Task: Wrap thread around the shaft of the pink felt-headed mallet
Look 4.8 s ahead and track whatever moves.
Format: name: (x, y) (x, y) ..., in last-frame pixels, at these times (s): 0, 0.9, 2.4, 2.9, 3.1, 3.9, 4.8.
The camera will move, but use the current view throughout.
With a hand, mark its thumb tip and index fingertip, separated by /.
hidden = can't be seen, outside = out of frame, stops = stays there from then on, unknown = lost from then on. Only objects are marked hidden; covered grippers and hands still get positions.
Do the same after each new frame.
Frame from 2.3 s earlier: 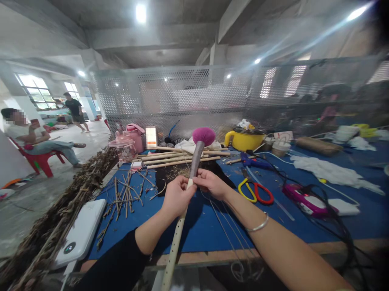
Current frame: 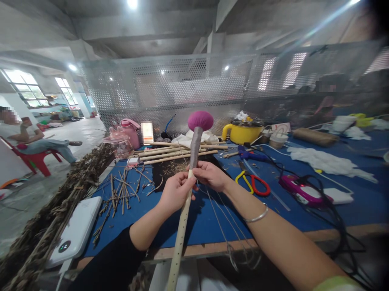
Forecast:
pink felt-headed mallet: (188, 192) (186, 194) (182, 197) (183, 201) (181, 201) (184, 197) (191, 197)

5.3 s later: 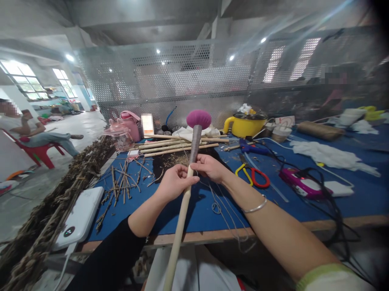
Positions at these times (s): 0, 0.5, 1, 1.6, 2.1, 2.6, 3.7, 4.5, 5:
pink felt-headed mallet: (187, 191) (190, 187) (192, 181) (186, 180) (189, 180) (188, 185) (191, 182) (187, 184) (188, 181)
thin beige thread: (220, 209) (220, 205) (224, 201) (219, 200) (220, 202) (221, 204) stops
left hand: (199, 178)/(191, 175) (196, 175)/(198, 174) (199, 161)/(196, 167) (192, 161)/(190, 168) (193, 164)/(194, 169) (199, 171)/(191, 170) (199, 165)/(197, 169) (194, 163)/(193, 169) (192, 162)/(195, 167)
right hand: (190, 166)/(192, 165) (197, 164)/(190, 162) (195, 158)/(195, 161) (194, 160)/(197, 163) (194, 162)/(192, 159) (192, 162)/(193, 162) (196, 160)/(191, 159) (201, 155)/(202, 145) (197, 156)/(193, 151)

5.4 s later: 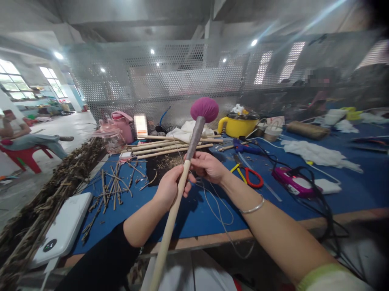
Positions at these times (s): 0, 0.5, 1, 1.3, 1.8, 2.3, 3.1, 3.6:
left hand: (186, 165)/(192, 168) (192, 168)/(190, 172) (192, 171)/(187, 174) (189, 165)/(191, 170) (188, 163)/(190, 170) (189, 167)/(196, 170) (186, 166)/(185, 166) (190, 169)/(186, 168)

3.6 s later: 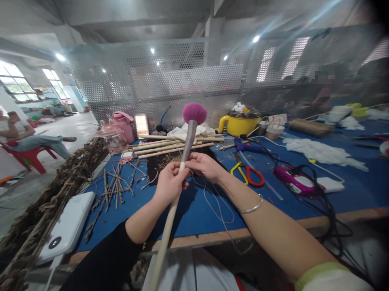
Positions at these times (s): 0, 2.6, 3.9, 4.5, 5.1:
pink felt-headed mallet: (177, 188) (171, 167) (160, 164) (165, 165) (174, 171)
thin beige thread: (218, 205) (190, 158) (215, 198) (213, 191) (211, 196)
left hand: (190, 168)/(186, 167) (171, 159)/(177, 167) (172, 143)/(174, 153) (176, 146)/(179, 154) (183, 149)/(184, 157)
right hand: (184, 164)/(185, 163) (173, 109)/(171, 113) unknown

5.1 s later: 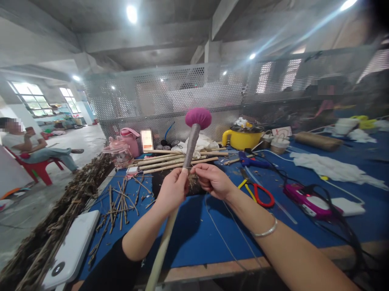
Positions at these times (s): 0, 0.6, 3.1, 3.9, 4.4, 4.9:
pink felt-headed mallet: (179, 192) (187, 202) (191, 202) (192, 203) (187, 207) (194, 205)
thin beige thread: (219, 221) (222, 233) (219, 230) (223, 231) (225, 232) (227, 231)
left hand: (189, 169)/(190, 177) (190, 178)/(198, 188) (199, 181)/(191, 173) (197, 187)/(201, 193) (198, 190)/(191, 194) (197, 186)/(201, 194)
right hand: (195, 170)/(192, 174) (197, 179)/(189, 174) (192, 181)/(194, 184) (196, 180)/(191, 180) (192, 180)/(193, 182) (195, 180)/(194, 181)

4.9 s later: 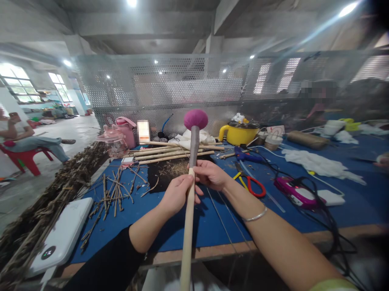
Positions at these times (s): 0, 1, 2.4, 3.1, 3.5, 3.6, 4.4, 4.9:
left hand: (194, 174)/(198, 182) (197, 178)/(194, 184) (200, 183)/(195, 185) (201, 184)/(189, 185) (198, 180)/(198, 182) (197, 179)/(198, 183) (197, 183)/(197, 186) (197, 184)/(193, 187)

